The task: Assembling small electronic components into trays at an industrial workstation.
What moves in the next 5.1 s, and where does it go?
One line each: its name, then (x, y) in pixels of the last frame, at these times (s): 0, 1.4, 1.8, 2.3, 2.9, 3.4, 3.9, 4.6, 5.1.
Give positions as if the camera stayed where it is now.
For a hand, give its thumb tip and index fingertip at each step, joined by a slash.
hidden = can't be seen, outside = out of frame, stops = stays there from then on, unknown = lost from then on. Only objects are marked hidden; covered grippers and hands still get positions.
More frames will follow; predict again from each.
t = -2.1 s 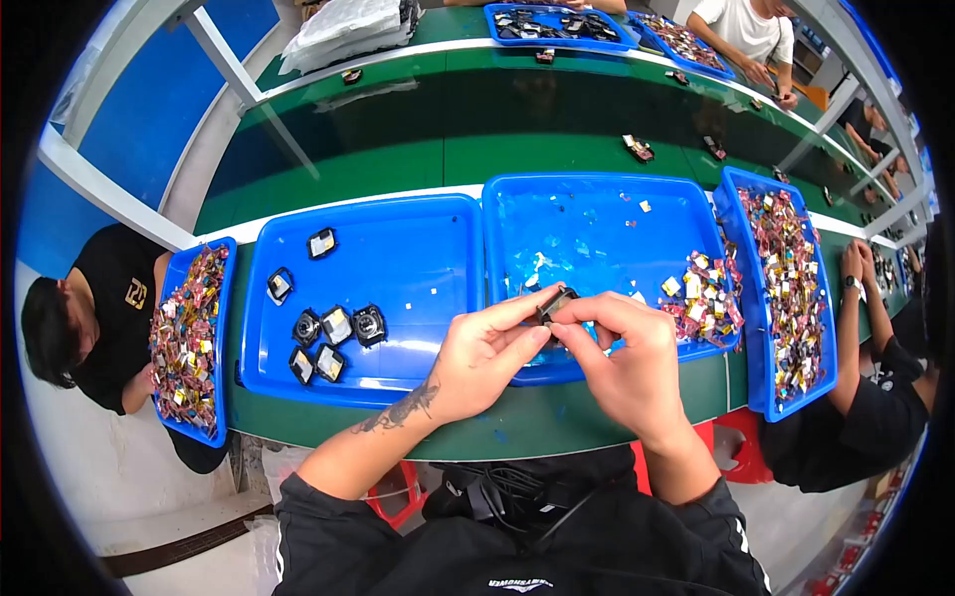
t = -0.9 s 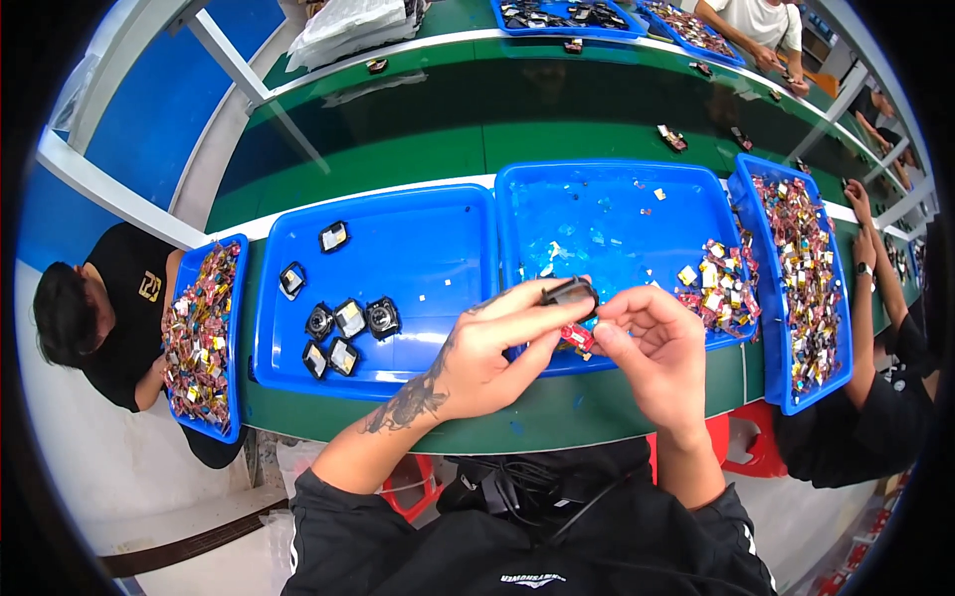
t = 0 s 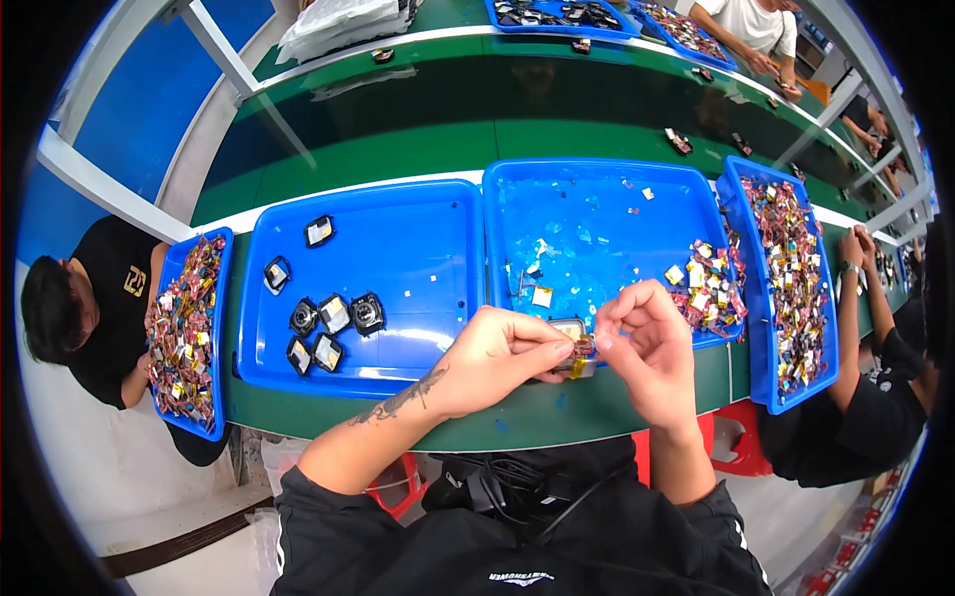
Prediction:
black watch case: (566, 329) (556, 121) (628, 129) stops
black watch case: (318, 231) (318, 231) (318, 231) (318, 231) (357, 280) (508, 250) (502, 274) (529, 299) (511, 279)
red circuit board with battery: (579, 353) (562, 140) (635, 138) stops
red circuit board with battery: hidden hidden hidden hidden hidden hidden (646, 292) (582, 340) (567, 304)
handful of red circuit boards: hidden hidden hidden (773, 247) (805, 232) (694, 249) (675, 244) stops
left hand: (565, 346)/(577, 344) (390, 315)/(385, 256) (403, 339)/(389, 272) (362, 275)/(360, 232) (369, 280)/(366, 263) (510, 248)/(517, 233) (523, 289)/(539, 254) (564, 348)/(566, 335) (555, 315)/(556, 304)
right hand: (594, 339)/(611, 308) (570, 153)/(583, 123) (629, 125)/(634, 114) (760, 273)/(751, 217) (800, 231)/(804, 221) (691, 252)/(691, 228) (657, 309)/(661, 298) (583, 316)/(578, 328) (572, 313)/(568, 278)

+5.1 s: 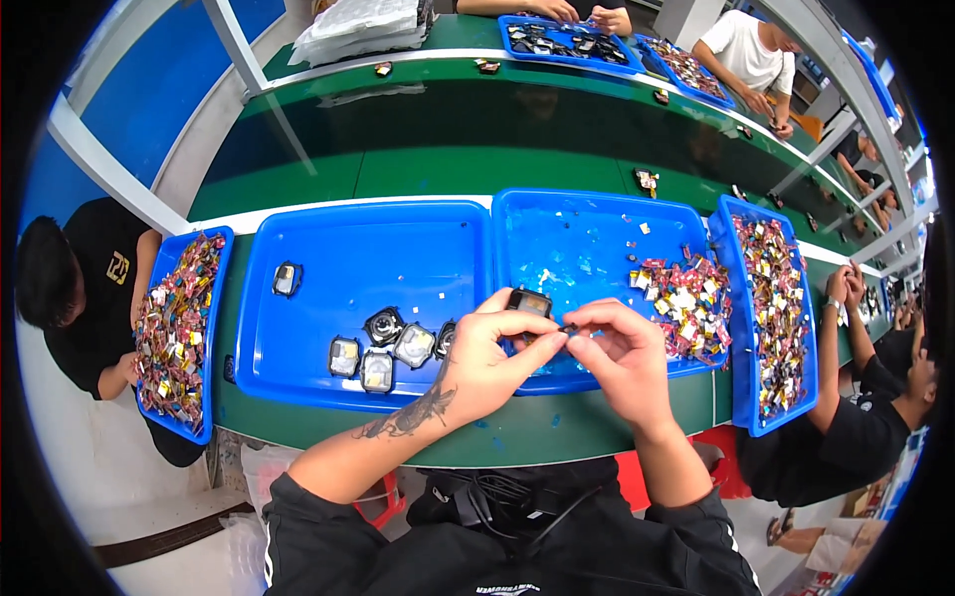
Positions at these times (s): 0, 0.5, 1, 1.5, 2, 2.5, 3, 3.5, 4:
black watch case: (528, 305) (548, 314) (563, 315) (566, 312) (570, 316) (568, 322) (558, 313) (565, 325) (562, 326)
red circuit board with battery: (569, 331) (559, 344) (563, 337) (561, 353) (560, 357) (558, 362) (575, 350) (577, 347) (575, 320)
left hand: (557, 340)/(558, 330) (548, 323)/(557, 280) (548, 336)/(562, 297) (552, 339)/(564, 298) (548, 344)/(563, 306) (540, 341)/(556, 297) (546, 352)/(572, 323) (553, 354)/(560, 346) (552, 347)/(562, 301)
right hand: (572, 339)/(571, 306) (578, 328)/(579, 308) (573, 337)/(579, 327) (567, 333)/(573, 330) (566, 335)/(573, 341) (563, 338)/(603, 317) (583, 354)/(586, 340) (586, 355)/(592, 337) (570, 341)/(599, 310)

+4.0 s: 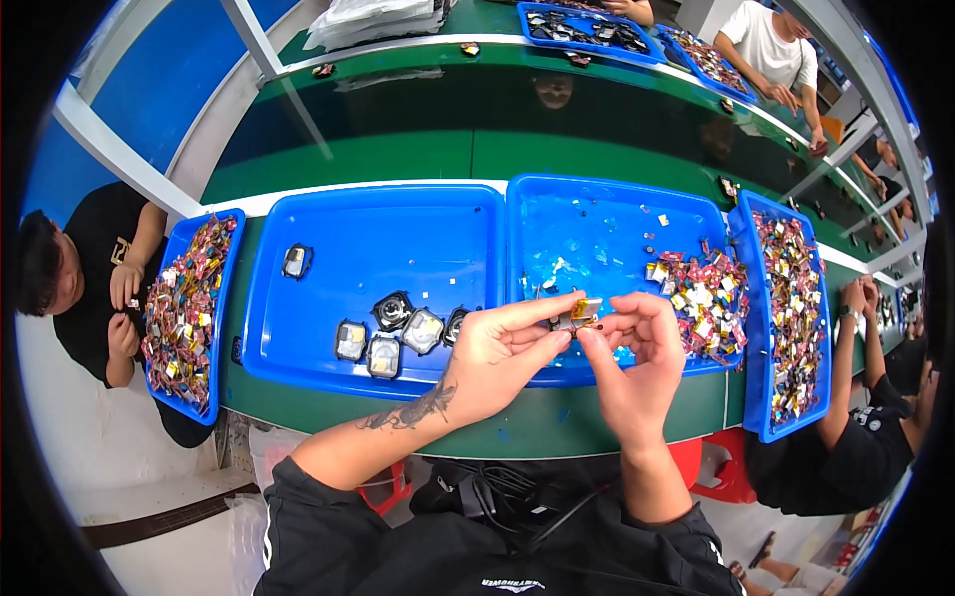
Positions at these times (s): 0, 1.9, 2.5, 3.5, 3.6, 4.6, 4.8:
black watch case: (571, 317) (673, 151) stops
black watch case: (392, 310) (415, 258) (580, 283) (556, 289) (567, 298) (565, 294) (582, 297)
red circuit board with battery: (585, 311) (676, 159) stops
red circuit board with battery: hidden hidden (620, 312) (613, 335) (588, 337) (603, 337) (591, 338)
left hand: (562, 339)/(574, 291) (410, 263)/(414, 243) (609, 330)/(604, 314) (552, 279)/(559, 252) (565, 288)/(574, 268) (564, 303)/(569, 283) (572, 315)/(580, 287)
right hand: (580, 333)/(612, 303) (653, 246)/(656, 238) (633, 306)/(629, 305) (608, 332)/(606, 314) (588, 341)/(586, 324) (606, 336)/(607, 321) (596, 327)/(596, 305)

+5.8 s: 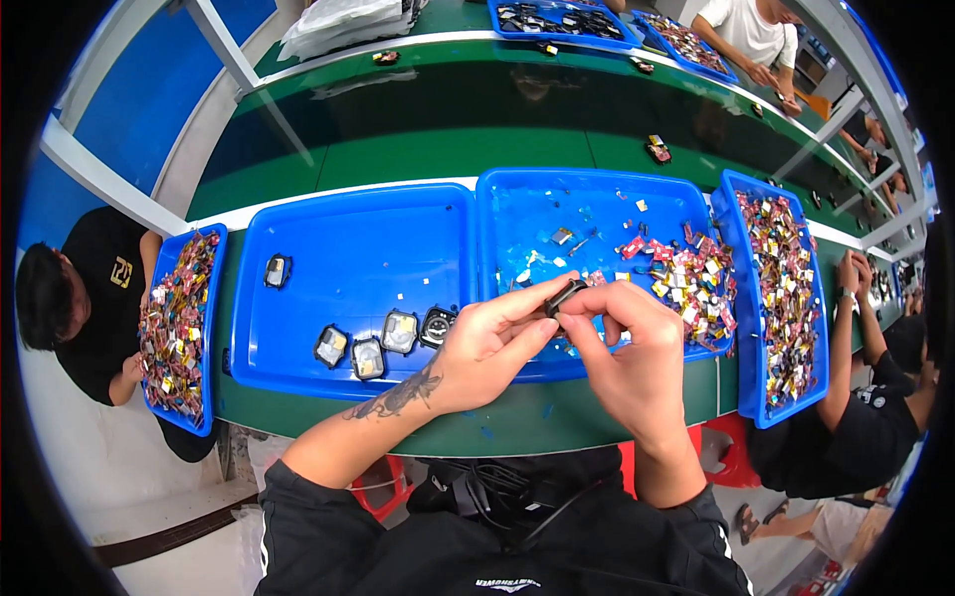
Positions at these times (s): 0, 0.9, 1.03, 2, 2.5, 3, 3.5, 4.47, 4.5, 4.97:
black watch case: (564, 297) (559, 277) (551, 303) (566, 312) (552, 299) (548, 143) (576, 152) stops
black watch case: (400, 331) (400, 331) (400, 331) (400, 331) (400, 331) (400, 331) (444, 246) (463, 256) (463, 258) (455, 250)
red circuit board with battery: (569, 337) (577, 323) (576, 335) (578, 334) (561, 337) (551, 160) (581, 161) stops
left hand: (549, 326)/(569, 274) (543, 318)/(572, 288) (545, 331)/(572, 311) (555, 338)/(578, 294) (547, 323)/(553, 257) (398, 344)/(383, 317) (453, 248)/(449, 226) (475, 272)/(468, 228) (476, 271)/(469, 228) (462, 256)/(454, 214)
right hand: (572, 318)/(579, 310) (585, 336)/(593, 318) (590, 342)/(596, 326) (577, 321)/(608, 302) (561, 315)/(579, 278) (552, 148)/(564, 123) (603, 214)/(588, 195) unknown

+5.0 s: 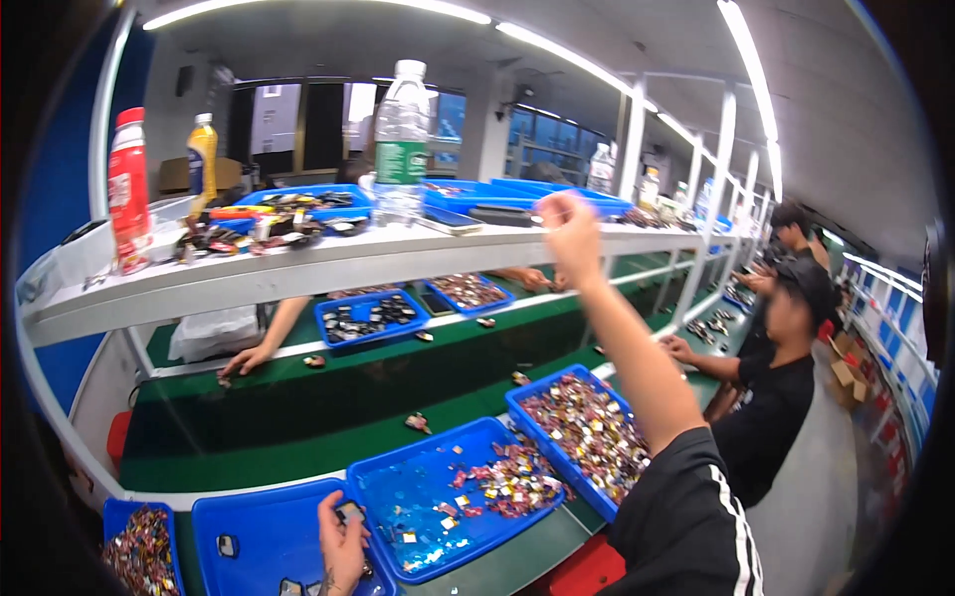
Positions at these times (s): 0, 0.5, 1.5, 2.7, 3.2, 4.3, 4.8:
black watch case: (349, 516) (333, 511) hidden (387, 527) (385, 524) (407, 533) (397, 528)
red circuit board with battery: hidden hidden hidden (442, 516) (469, 509) (434, 548) (424, 537)
left hand: (355, 519)/(340, 494) (338, 508)/(332, 496) (348, 525)/(349, 519) (419, 546)/(411, 538) (409, 540)/(411, 531) (437, 557)/(432, 546) (422, 546)/(423, 537)
right hand: (543, 218)/(545, 218) (403, 536)/(396, 522) (402, 515)/(410, 511) (445, 518)/(447, 514) (478, 512)/(477, 503) (436, 545)/(441, 539) (428, 543)/(431, 535)

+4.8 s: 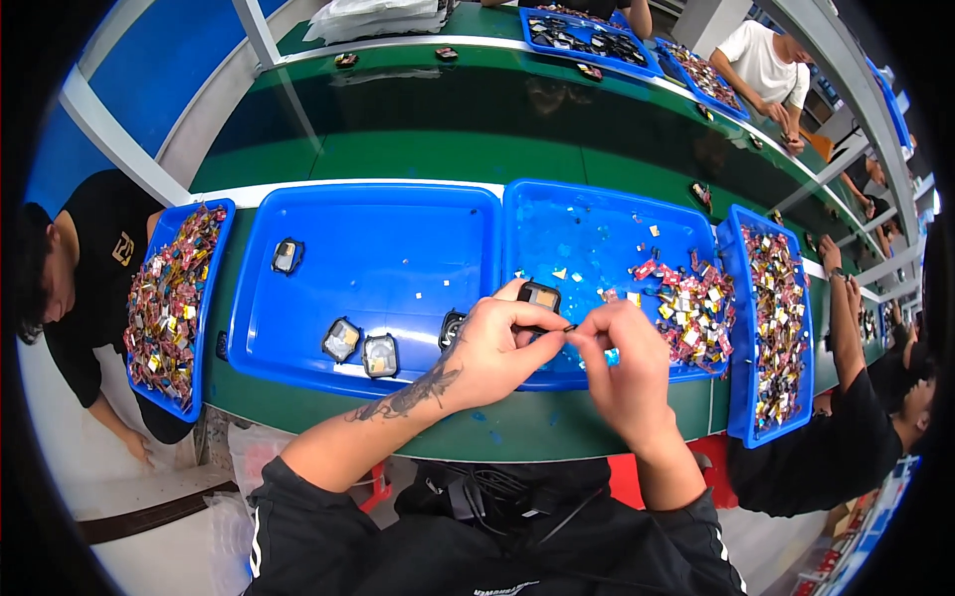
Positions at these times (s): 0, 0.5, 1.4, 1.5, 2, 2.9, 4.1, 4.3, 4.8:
black watch case: (539, 299) (549, 314) (560, 309) (550, 310) (569, 299) (574, 313) (560, 328) (553, 325) (569, 320)
red circuit board with battery: (570, 331) (566, 349) (559, 335) (567, 336) (559, 336) hidden (576, 354) stops
left hand: (558, 342)/(564, 329) (567, 346)/(576, 342) (548, 316)/(559, 281) (543, 312)/(551, 282) (552, 320)/(556, 279) (549, 336)/(563, 296) (552, 350)/(569, 333) (550, 348)/(564, 330) (558, 355)/(576, 323)
right hand: (572, 343)/(585, 335) (597, 324)/(588, 296) (569, 339)/(574, 322) (572, 338)/(577, 322) (578, 321)/(585, 309) (578, 329)/(599, 332) (587, 364)/(587, 348) (589, 350)/(590, 341) (581, 346)/(596, 321)

